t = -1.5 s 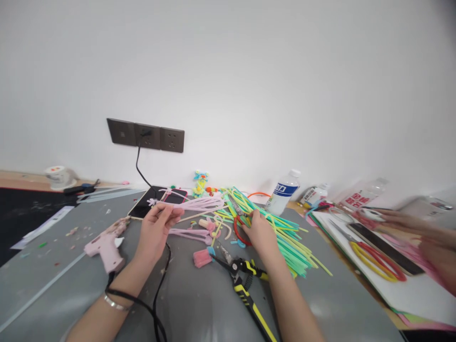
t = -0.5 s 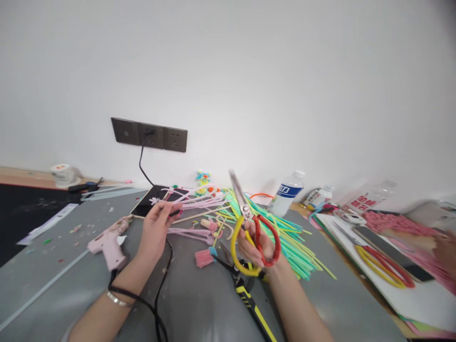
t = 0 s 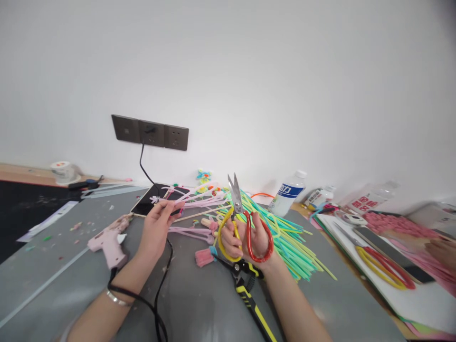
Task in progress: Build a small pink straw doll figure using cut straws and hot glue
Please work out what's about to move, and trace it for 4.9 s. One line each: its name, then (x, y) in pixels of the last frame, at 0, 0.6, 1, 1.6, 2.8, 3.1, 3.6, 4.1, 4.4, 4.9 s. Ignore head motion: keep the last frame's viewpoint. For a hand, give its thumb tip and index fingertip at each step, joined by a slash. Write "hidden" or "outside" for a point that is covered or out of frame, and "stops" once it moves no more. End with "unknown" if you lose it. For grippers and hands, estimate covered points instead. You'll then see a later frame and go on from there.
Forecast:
red and yellow scissors: (242, 226) (240, 230) (242, 228) (243, 227) (252, 222) (253, 222) (257, 226) stops
black and yellow snips: (244, 276) (244, 276) (244, 276) (244, 276) (244, 276) (244, 276) (244, 276) (247, 283) (250, 284) (259, 281)
left hand: (174, 202)/(174, 206) (174, 202)/(174, 206) (177, 205)/(178, 208) (177, 204)/(178, 207) (181, 211)/(177, 220) (176, 215)/(176, 215) (204, 265)/(204, 250) (195, 258)/(202, 254) (195, 258)/(200, 256) (194, 249)/(199, 244)
right hand: (254, 210)/(235, 233) (249, 208)/(236, 240) (251, 208)/(238, 240) (251, 207)/(239, 238) (252, 219)/(255, 217) (251, 220)/(255, 220) (239, 261)/(240, 245) (249, 292)/(245, 256) (250, 295)/(248, 258) (256, 285)/(257, 253)

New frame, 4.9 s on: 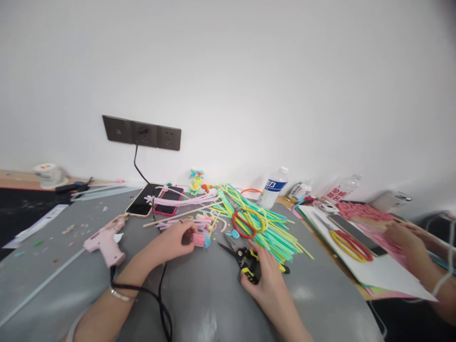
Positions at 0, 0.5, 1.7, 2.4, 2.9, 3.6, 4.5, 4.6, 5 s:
black and yellow snips: (249, 264) (254, 248) (255, 241) stops
pink and blue doll body: (201, 240) (199, 219) (194, 210) stops
left hand: (190, 243)/(196, 238) (195, 224)/(193, 216) (189, 216)/(185, 213) (188, 216)/(187, 212) stops
right hand: (248, 270)/(248, 242) (244, 247)/(248, 234) (201, 210)/(197, 205) (199, 215)/(197, 209) (200, 217)/(198, 211) (201, 217)/(197, 211) (201, 212)/(199, 204) (200, 213)/(199, 204) (203, 210)/(202, 208)

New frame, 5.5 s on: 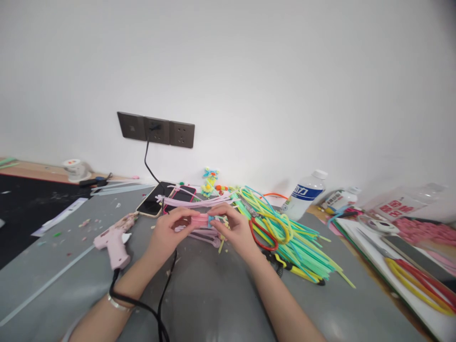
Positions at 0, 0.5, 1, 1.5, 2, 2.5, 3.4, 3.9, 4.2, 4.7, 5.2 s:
pink and blue doll body: (202, 220) (202, 219) (201, 218) (202, 220) (202, 216) (201, 217) (195, 212) (191, 209) (190, 207) (201, 248) (197, 251)
single pale pink stem: hidden hidden hidden hidden hidden hidden hidden (211, 214) (211, 214) (227, 200) (227, 212)
left hand: (198, 223)/(199, 217) (196, 222)/(198, 216) (197, 223)/(197, 215) (199, 223)/(197, 218) (198, 222)/(196, 215) (193, 220)/(194, 221) (198, 219)/(190, 217) (193, 215)/(181, 222) (189, 213)/(179, 220) (194, 243)/(195, 245) (203, 229)/(203, 221)
right hand: (210, 221)/(209, 218) (209, 223)/(209, 214) (208, 224)/(205, 212) (212, 219)/(207, 212) (212, 217)/(207, 208) (212, 221)/(206, 211) (219, 210)/(215, 208) (207, 233)/(203, 232) (219, 219)/(217, 221) (230, 204)/(231, 209) (219, 210)/(222, 216)

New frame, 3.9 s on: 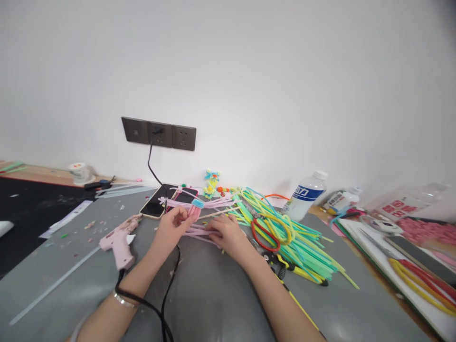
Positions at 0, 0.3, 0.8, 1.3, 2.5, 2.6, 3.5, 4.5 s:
pink and blue doll body: (195, 210) (193, 208) (205, 249) (200, 252) stops
single pale pink stem: (214, 215) (214, 215) (229, 201) (230, 212) (230, 215) (233, 220) (234, 225) (232, 220)
left hand: (196, 216)/(184, 223) (192, 214)/(182, 221) (197, 244)/(198, 246) (206, 230)/(205, 222) (211, 232)/(201, 240) (208, 229)/(200, 237) (206, 227)/(205, 229) (202, 226)/(206, 228)
right hand: (210, 234)/(206, 233) (221, 220)/(219, 222) (232, 205)/(233, 210) (222, 211)/(224, 217) (210, 224)/(211, 226) (210, 225)/(211, 227) stops

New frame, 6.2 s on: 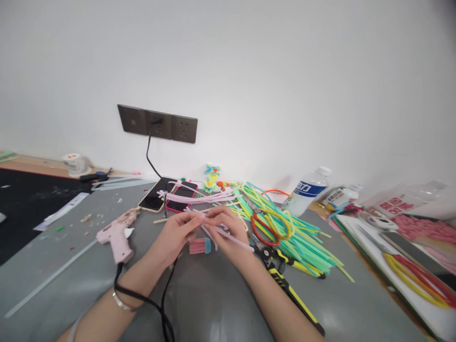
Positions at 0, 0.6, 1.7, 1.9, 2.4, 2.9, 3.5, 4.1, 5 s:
single pale pink stem: (227, 236) (231, 225) (225, 212) (226, 212) (228, 213) (226, 221) (224, 213) (225, 216) (226, 226)
left hand: (206, 218)/(204, 224) (208, 219)/(207, 225) (213, 227)/(208, 234) (209, 223)/(207, 230) (208, 222)/(205, 231) (218, 247)/(212, 254) (214, 231)/(205, 243) (213, 228)/(208, 236) (209, 221)/(204, 227)
right hand: (208, 224)/(207, 228) (210, 222)/(209, 223) (213, 221)/(213, 226) (214, 220)/(214, 225) (209, 221)/(211, 225) (216, 244)/(215, 242) (214, 226)/(215, 225) (211, 223)/(212, 225) (211, 225)/(209, 229)

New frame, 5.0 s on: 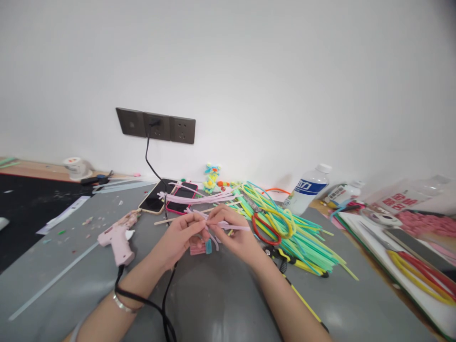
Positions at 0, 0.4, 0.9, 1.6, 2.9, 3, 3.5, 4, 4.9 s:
single pale pink stem: (226, 226) (225, 228) (224, 224) (220, 218) (217, 231) (215, 232) (219, 224) (218, 220) (217, 219)
left hand: (208, 222)/(204, 227) (207, 220)/(201, 223) (208, 220)/(202, 223) (213, 230)/(209, 240) (205, 219)/(203, 225) (206, 219)/(204, 225) (206, 220)/(203, 230) (212, 227)/(209, 240) (212, 227)/(203, 237)

